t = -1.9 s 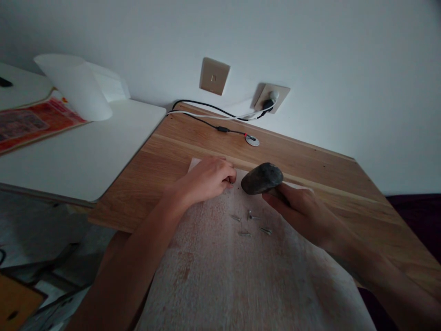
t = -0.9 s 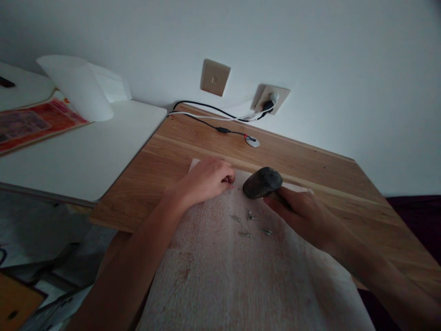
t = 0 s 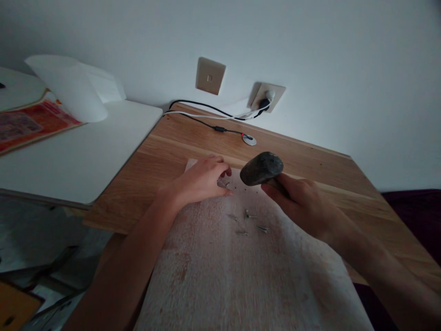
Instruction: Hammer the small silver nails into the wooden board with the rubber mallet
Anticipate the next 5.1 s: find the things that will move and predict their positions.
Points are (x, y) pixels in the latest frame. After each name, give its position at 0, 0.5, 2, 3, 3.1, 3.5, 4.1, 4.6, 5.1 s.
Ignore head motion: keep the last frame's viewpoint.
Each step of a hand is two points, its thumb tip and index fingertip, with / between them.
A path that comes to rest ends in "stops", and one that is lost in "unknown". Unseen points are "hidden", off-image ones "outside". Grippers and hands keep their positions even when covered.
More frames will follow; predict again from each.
dark rubber mallet: (264, 170) (279, 181) (279, 181) (279, 182) (279, 182) (279, 182) (267, 178) (272, 187) (262, 181)
small silver nail: (233, 217) (233, 216) (235, 181) (236, 182) stops
left hand: (229, 192)/(229, 179) (231, 213)/(236, 219) (236, 185)/(239, 186) (238, 185)/(239, 188) (237, 185)/(239, 188) (235, 186)/(243, 181) (233, 184)/(247, 175) (234, 187)/(245, 175) (234, 185)/(250, 170)
right hand: (263, 185)/(272, 196) (277, 194)/(279, 200) (278, 194)/(277, 199) (278, 194)/(279, 201) (277, 194)/(278, 201) (279, 194)/(278, 201) (265, 193)/(275, 205) (275, 198)/(282, 208) (267, 195)/(272, 205)

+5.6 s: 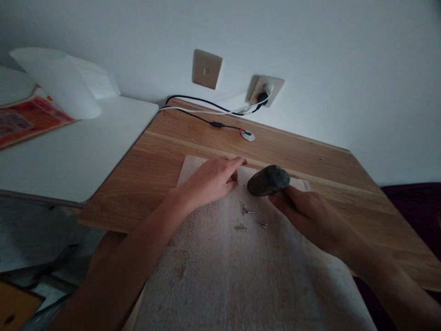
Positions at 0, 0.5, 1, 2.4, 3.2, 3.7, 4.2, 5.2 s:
dark rubber mallet: (271, 182) (266, 175) (270, 176) (271, 175) (273, 170) (272, 168) (278, 168) (269, 175)
left hand: (233, 182)/(244, 170) (231, 179)/(245, 166) (232, 180)/(245, 167) (231, 181)/(247, 153) (233, 185)/(246, 158) (233, 181)/(251, 160) (234, 183)/(246, 155) (232, 181)/(248, 155)
right hand: (272, 195)/(279, 206) (267, 188)/(275, 199) (270, 189)/(279, 202) (270, 189)/(279, 200) (268, 187)/(278, 198) (269, 186)/(284, 200) (274, 185)/(287, 198) (267, 188)/(275, 200)

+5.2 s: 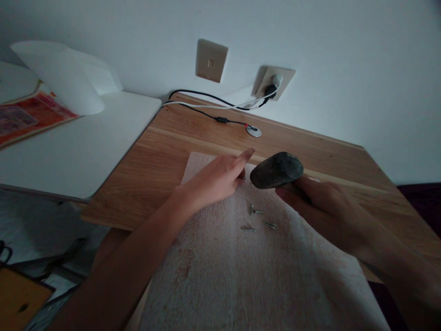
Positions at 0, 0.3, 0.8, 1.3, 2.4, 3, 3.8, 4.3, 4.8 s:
dark rubber mallet: (279, 172) (279, 170) (274, 169) (291, 187) stops
left hand: (237, 179)/(255, 151) (238, 178)/(256, 151) (240, 187)/(248, 143) (245, 179)/(256, 164) (250, 209)/(255, 213) (252, 208)/(258, 214) (260, 222)/(266, 218) (261, 214)/(261, 219) (256, 203)/(256, 211)
right hand: (277, 187)/(285, 199) (277, 186)/(289, 200) (274, 185)/(284, 198) (290, 201)/(298, 214) stops

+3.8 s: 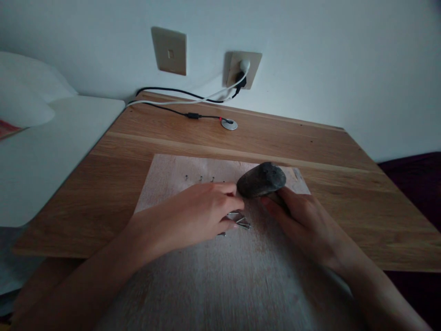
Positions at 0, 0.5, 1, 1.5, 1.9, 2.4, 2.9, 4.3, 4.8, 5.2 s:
small silver nail: (233, 213) (231, 213) (225, 207) (226, 217) (224, 216) (224, 212) (223, 216) (221, 194) (224, 175) (228, 176)
left hand: (232, 225)/(238, 220) (231, 217)/(232, 222) (222, 207)/(223, 216) (221, 219)/(224, 228) (222, 225)/(224, 221) (220, 217)/(223, 223) (220, 220)/(218, 221) (221, 197)/(229, 202) (221, 177)/(226, 182) (222, 178)/(228, 182)

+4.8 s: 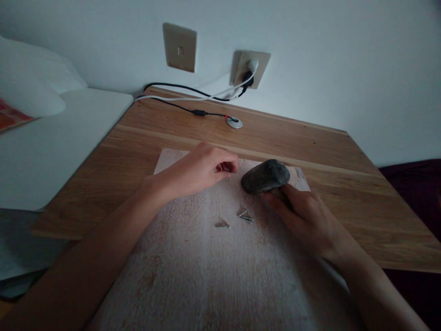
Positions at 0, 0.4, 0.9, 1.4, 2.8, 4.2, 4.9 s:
dark rubber mallet: (267, 177) (268, 178) (268, 178) (268, 178) (268, 178) (268, 178) (275, 163)
left hand: (226, 172)/(232, 177) (227, 173)/(234, 177) (229, 175)/(234, 180) (228, 175)/(236, 177) (230, 174)/(232, 178) (230, 174)/(234, 179) (226, 173)/(243, 161)
right hand: (267, 194)/(274, 204) (267, 194)/(276, 206) (266, 195)/(274, 205) (267, 194)/(273, 204) (267, 194)/(276, 205) (268, 194)/(274, 204) (271, 183)/(280, 197)

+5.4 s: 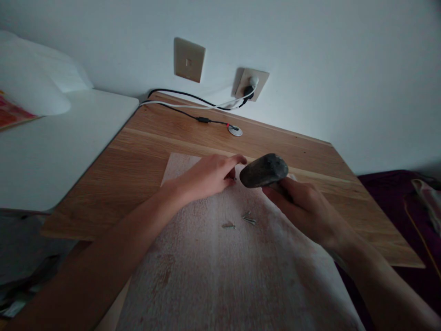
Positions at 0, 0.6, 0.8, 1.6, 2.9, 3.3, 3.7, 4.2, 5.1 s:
dark rubber mallet: (266, 172) (267, 172) (267, 177) (264, 182) (264, 175) (269, 175) (269, 179) (283, 192) (283, 193)
left hand: (230, 180)/(247, 166) (230, 179)/(246, 164) (229, 179)/(245, 163) (228, 179)/(243, 161) (227, 179)/(245, 156) (228, 180)/(245, 158) (228, 179)/(246, 158) (229, 181)/(242, 173) (226, 219)/(221, 217)
right hand: (264, 187)/(269, 199) (267, 188)/(272, 198) (269, 191)/(275, 202) (262, 195)/(266, 203) (263, 190)/(266, 200) (267, 191)/(270, 200) (268, 195)/(273, 205) (282, 209)/(282, 215) (282, 208)/(283, 216)

